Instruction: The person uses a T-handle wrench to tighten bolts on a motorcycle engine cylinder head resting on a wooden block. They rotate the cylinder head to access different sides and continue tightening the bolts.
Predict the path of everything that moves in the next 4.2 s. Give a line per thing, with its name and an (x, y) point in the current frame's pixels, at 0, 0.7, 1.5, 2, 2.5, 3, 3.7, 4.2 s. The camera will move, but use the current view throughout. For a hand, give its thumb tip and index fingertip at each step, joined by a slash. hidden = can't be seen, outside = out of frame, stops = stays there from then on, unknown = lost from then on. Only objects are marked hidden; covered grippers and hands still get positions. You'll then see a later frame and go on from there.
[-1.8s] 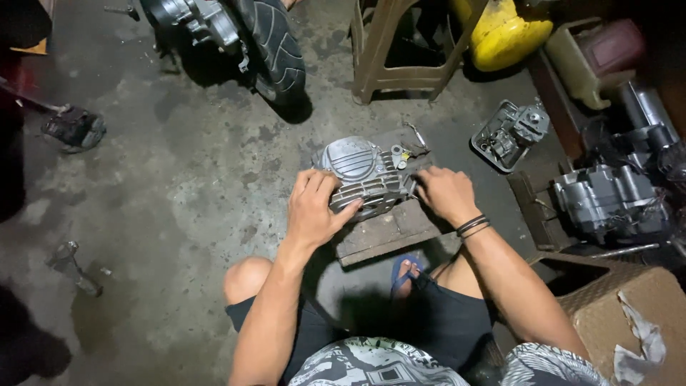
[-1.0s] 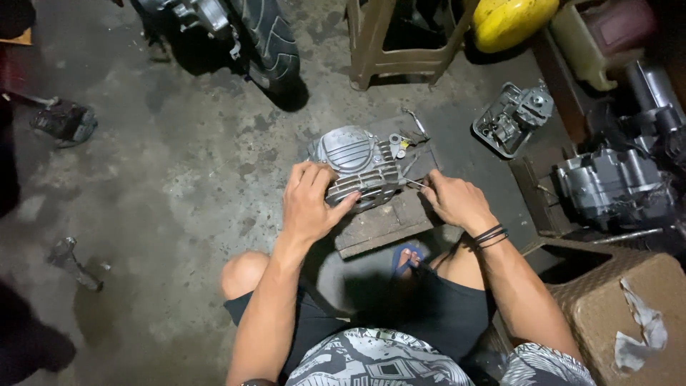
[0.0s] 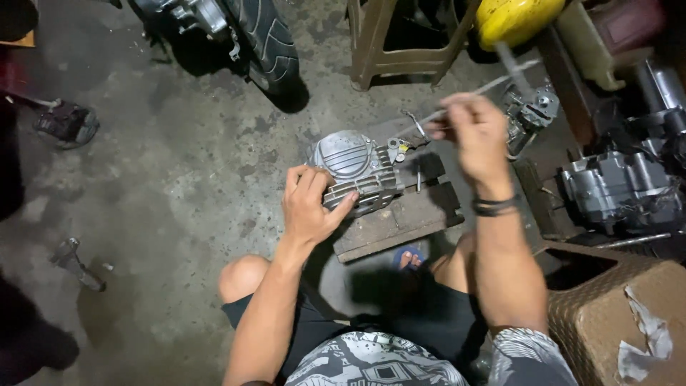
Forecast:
T-handle wrench: (463, 102) (418, 108) (403, 117) (404, 114) (425, 112) (418, 116) (419, 125) (421, 125)
right hand: (454, 104)/(445, 103) (413, 114)/(407, 122) (403, 115)/(400, 127) (402, 116)/(400, 128) (417, 117)/(415, 131) (408, 120)/(407, 136) (402, 135)/(405, 150) (401, 135)/(404, 149)

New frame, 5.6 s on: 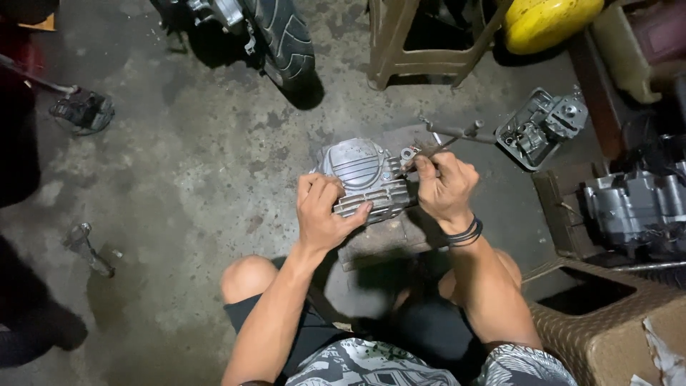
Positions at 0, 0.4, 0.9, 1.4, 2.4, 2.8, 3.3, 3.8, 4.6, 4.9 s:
finned metal cylinder head: (363, 178) (362, 179) (363, 180) (367, 182) (370, 181) (376, 186) (368, 181) (372, 183) (397, 211) (391, 220)
T-handle wrench: (442, 146) (442, 146) (469, 156) (468, 150) (450, 137) (421, 128) (414, 126) (430, 137) (424, 274) (414, 269)
left hand: (372, 198)/(342, 199) (363, 201)/(341, 200) (354, 216)/(343, 199) (354, 230)/(345, 198) (318, 176)/(306, 172) (353, 216)/(341, 188) (346, 209)/(326, 184) (340, 192)/(322, 169) (386, 167)/(398, 166) (385, 183)/(388, 182)
right hand: (424, 153)/(425, 167) (414, 153)/(418, 155) (443, 156)/(436, 157) (441, 156)/(436, 145) (429, 149)/(434, 149) (407, 138)/(412, 141) (401, 137)/(406, 145) (421, 156)/(422, 160) (418, 276)/(412, 261) (401, 279)/(393, 263)

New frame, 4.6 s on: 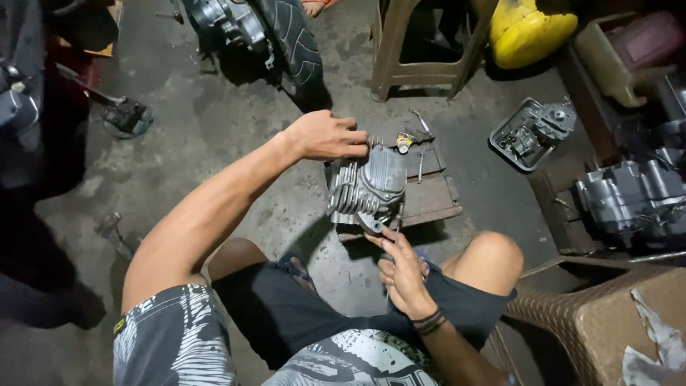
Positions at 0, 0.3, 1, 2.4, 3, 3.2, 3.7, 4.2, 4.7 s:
finned metal cylinder head: (368, 184) (361, 189) (360, 191) (351, 175) (357, 164) (351, 162) (346, 170) (350, 162) (341, 157)
T-handle wrench: (392, 242) (382, 235) (390, 183) (387, 196) (413, 141) (413, 144) (417, 131) (395, 131) (380, 119)
left hand: (357, 144)/(368, 143) (349, 146)/(352, 148) (340, 168)/(329, 167) (356, 133)/(352, 141) (341, 135)/(335, 128) (314, 148)/(308, 142) (302, 174)/(300, 167) (328, 144)/(329, 138) (309, 146)/(303, 135)
right hand: (386, 244)/(382, 231) (373, 250)/(367, 237) (395, 195)/(391, 192) (382, 223)/(370, 214) (411, 162)/(409, 154) (410, 156)/(406, 148) (402, 131)/(405, 132) (393, 151)/(395, 146) (408, 159)/(404, 147)

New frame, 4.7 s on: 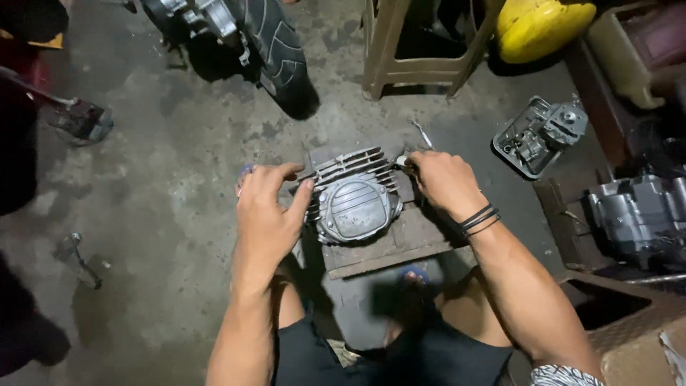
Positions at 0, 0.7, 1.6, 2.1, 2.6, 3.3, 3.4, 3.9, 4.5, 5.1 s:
finned metal cylinder head: (352, 197) (346, 194) (357, 212) (361, 210) (360, 206) (354, 191) (355, 191) (357, 190) (357, 190) (352, 192)
T-handle wrench: (412, 172) (418, 207) stops
small silver spanner: (422, 133) (421, 129) (433, 122) (431, 136) (429, 152) (398, 183) (395, 184) (406, 182) (406, 178) (387, 188)
left hand: (311, 183)/(303, 168) (362, 237)/(350, 199) (364, 245)/(354, 215) (374, 258)/(352, 215) (366, 255)/(348, 191) (355, 242)/(332, 156) stops
right hand: (420, 177)/(415, 161) (428, 141)/(444, 127) (448, 130)/(439, 118) (445, 137)/(441, 136) (439, 156)/(442, 152) (406, 183)/(406, 178) (404, 181)/(402, 177) (408, 176)/(417, 181) (411, 184)/(409, 180) (400, 189)/(402, 185)

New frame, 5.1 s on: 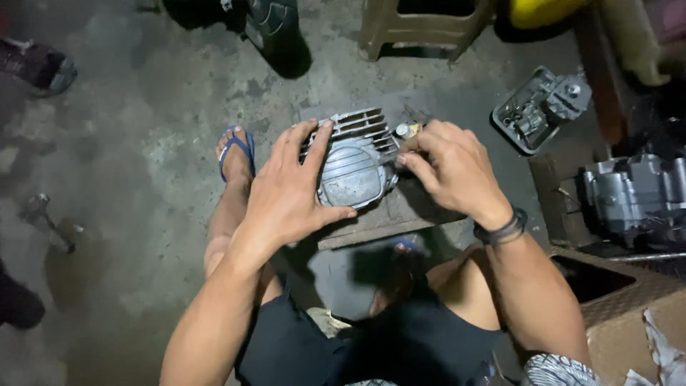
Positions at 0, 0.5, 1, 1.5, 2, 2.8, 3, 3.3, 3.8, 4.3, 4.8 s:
small silver spanner: (390, 157) (401, 149) (403, 147) (402, 145) (402, 146) (402, 148) (397, 148) (421, 138) (418, 142) (419, 139) (368, 194)
right hand: (403, 160)/(404, 155) (414, 150)/(416, 147) (413, 150)/(416, 148) (412, 149)/(416, 144) (414, 150)/(416, 145) (415, 150)/(418, 145) (410, 148)/(412, 144) (431, 142)/(432, 140) (423, 149)/(427, 145) (429, 138)/(434, 135) (370, 199)/(382, 205)

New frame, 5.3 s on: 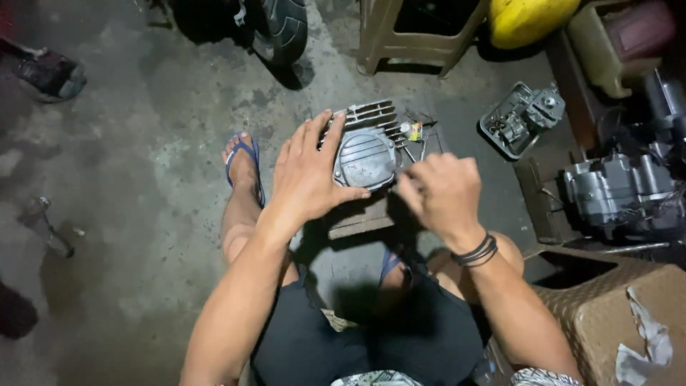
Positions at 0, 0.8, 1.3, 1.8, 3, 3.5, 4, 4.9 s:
finned metal cylinder head: (362, 147) (363, 148) (364, 149) (363, 151) (361, 150) (362, 150) (366, 159) (354, 158)
small silver spanner: (396, 182) (369, 186) (374, 178) (379, 170) hidden hidden hidden (360, 158)
left hand: (367, 198)/(341, 113) (364, 199)/(341, 116) (366, 199)/(341, 113) (367, 201)/(342, 117) (366, 197)/(342, 120) (362, 195)/(344, 120) (368, 207)/(345, 122) (368, 201)/(325, 117)
right hand: (400, 175)/(413, 179) (370, 193)/(387, 197) (378, 189)/(390, 185) (382, 177)/(396, 173) (362, 188)/(372, 180) (359, 187)/(369, 181) (415, 147)/(430, 143) (368, 156)/(387, 154)

